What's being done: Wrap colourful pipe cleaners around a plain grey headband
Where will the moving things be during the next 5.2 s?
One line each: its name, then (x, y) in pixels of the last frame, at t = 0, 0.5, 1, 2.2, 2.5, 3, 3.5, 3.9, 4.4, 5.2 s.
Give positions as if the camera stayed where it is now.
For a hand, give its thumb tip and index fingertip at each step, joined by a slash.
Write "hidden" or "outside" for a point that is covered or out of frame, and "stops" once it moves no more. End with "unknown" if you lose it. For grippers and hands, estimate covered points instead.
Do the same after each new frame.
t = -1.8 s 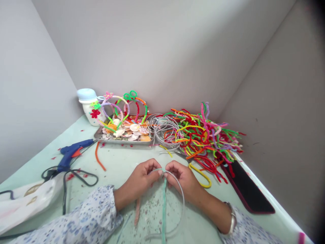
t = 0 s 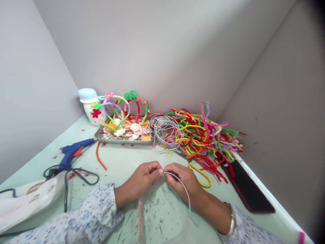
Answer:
mint green pipe cleaner: (181, 202) (166, 178) (164, 173) (166, 172) (170, 170) (167, 153) (166, 153) (167, 150) (167, 151) (172, 152)
left hand: (163, 170)/(161, 178) (164, 170)/(160, 179) (163, 169)/(158, 178) (163, 169)/(161, 178) (162, 168)/(163, 176) (158, 160)/(158, 166) (158, 162)/(160, 163) (158, 162)/(159, 165) (159, 163)/(160, 166) (158, 166)/(159, 166)
right hand: (169, 175)/(163, 175) (170, 174)/(163, 173) (170, 173)/(164, 173) (171, 170)/(167, 168) (170, 168)/(168, 167) (176, 168)/(173, 166) (171, 167)/(169, 166) (171, 167)/(169, 167) (171, 166)/(168, 168) (170, 167)/(168, 170)

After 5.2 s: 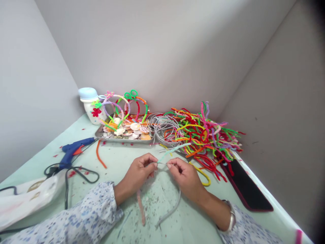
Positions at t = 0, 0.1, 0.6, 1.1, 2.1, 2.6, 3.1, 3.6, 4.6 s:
mint green pipe cleaner: (171, 150) (170, 149) (172, 150) (176, 157) (176, 157) (174, 157) (174, 158) (179, 165) (177, 165)
right hand: (170, 166)/(168, 169) (170, 165)/(168, 168) (169, 165)/(167, 168) (169, 164)/(167, 167) (170, 164)/(168, 165) (169, 167)/(166, 169) (169, 167)/(167, 167) (172, 167)/(167, 160) (172, 168)/(168, 164)

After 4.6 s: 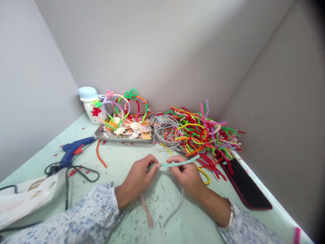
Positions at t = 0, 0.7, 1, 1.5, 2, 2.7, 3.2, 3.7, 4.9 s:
grey headband partly wrapped in pink: (165, 169) (165, 170) (165, 171) (167, 170) (168, 166) (169, 163) (168, 160) (169, 157) (166, 167)
mint green pipe cleaner: (177, 164) (176, 167) (175, 170) (181, 174) (181, 168) (176, 167) (172, 161) (186, 168) (191, 181)
left hand: (159, 164)/(158, 167) (159, 165)/(157, 166) (157, 166)/(156, 168) (158, 167)/(157, 170) (161, 170)/(162, 168) (163, 165)/(163, 167) (163, 165)/(162, 166) (163, 164)/(162, 166) (164, 169)/(162, 173)
right hand: (172, 167)/(168, 163) (171, 168)/(168, 165) (169, 168)/(168, 164) (174, 159)/(166, 161) (166, 168)/(164, 167) (167, 165)/(166, 166) (170, 166)/(169, 168) (169, 161)/(167, 162) (167, 168)/(166, 172)

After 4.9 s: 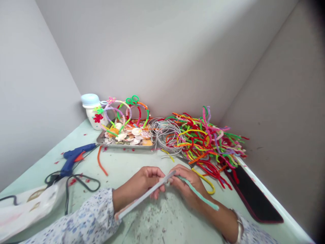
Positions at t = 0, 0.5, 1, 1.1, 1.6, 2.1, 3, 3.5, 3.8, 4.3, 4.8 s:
grey headband partly wrapped in pink: (169, 176) (169, 177) (168, 183) (168, 184) (168, 185) (169, 166) (165, 172) (165, 173) (165, 175) (165, 176) (164, 178)
mint green pipe cleaner: (196, 192) (192, 187) (194, 192) (195, 196) (192, 191) (167, 155) (173, 159) (174, 161) (176, 166) stops
left hand: (167, 179)/(165, 183) (164, 186)/(165, 188) (162, 193)/(165, 195) (161, 196)/(165, 199) (163, 197)/(167, 208) (163, 169)/(163, 171) (160, 174)/(161, 174) (160, 174)/(162, 173) (158, 176)/(162, 175) (159, 168)/(161, 173) (164, 171)/(157, 180)
right hand: (170, 177)/(169, 182) (169, 182)/(168, 185) (167, 188)/(166, 192) (166, 190)/(165, 195) (167, 189)/(166, 193) (179, 161)/(170, 166) (169, 171)/(167, 176) (169, 170)/(169, 176) (170, 173)/(171, 179) (169, 173)/(170, 178) (168, 176)/(171, 181)

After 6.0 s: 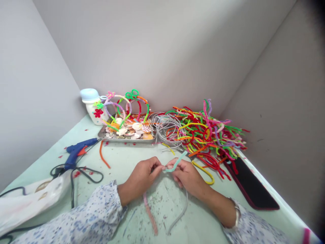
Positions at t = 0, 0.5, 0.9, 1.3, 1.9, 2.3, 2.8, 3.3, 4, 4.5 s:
mint green pipe cleaner: (177, 163) (180, 177) (180, 181) (179, 182) (176, 184) (176, 184) (175, 183) (175, 182) (170, 173) (171, 151)
right hand: (170, 169)/(167, 168) (168, 166)/(168, 170) (168, 166)/(168, 170) (168, 167)/(168, 170) (169, 166)/(168, 170) (169, 165)/(168, 170) (170, 167)/(164, 162) (170, 167)/(164, 163) (170, 167)/(164, 159) (171, 164)/(168, 157)

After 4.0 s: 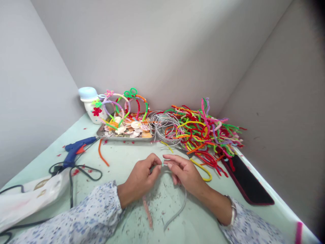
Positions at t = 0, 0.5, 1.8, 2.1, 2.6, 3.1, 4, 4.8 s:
grey headband partly wrapped in pink: (166, 165) (167, 166) (171, 170) (170, 169) (167, 169) (167, 165) stops
mint green pipe cleaner: (168, 170) (169, 148) (177, 154) (177, 155) (177, 179) (178, 165) (179, 165) (179, 180)
left hand: (160, 166)/(161, 168) (162, 167)/(162, 167) (165, 171)/(167, 175) (164, 169)/(164, 175) (164, 166)/(165, 171) (161, 161)/(163, 164) (161, 162)/(162, 167) (163, 164)/(161, 169)
right hand: (169, 164)/(163, 157) (169, 161)/(166, 154) (170, 161)/(177, 162) (169, 163)/(177, 164) (169, 171)/(171, 170) (170, 164)/(170, 166) (169, 166)/(169, 166) (167, 165)/(168, 168)

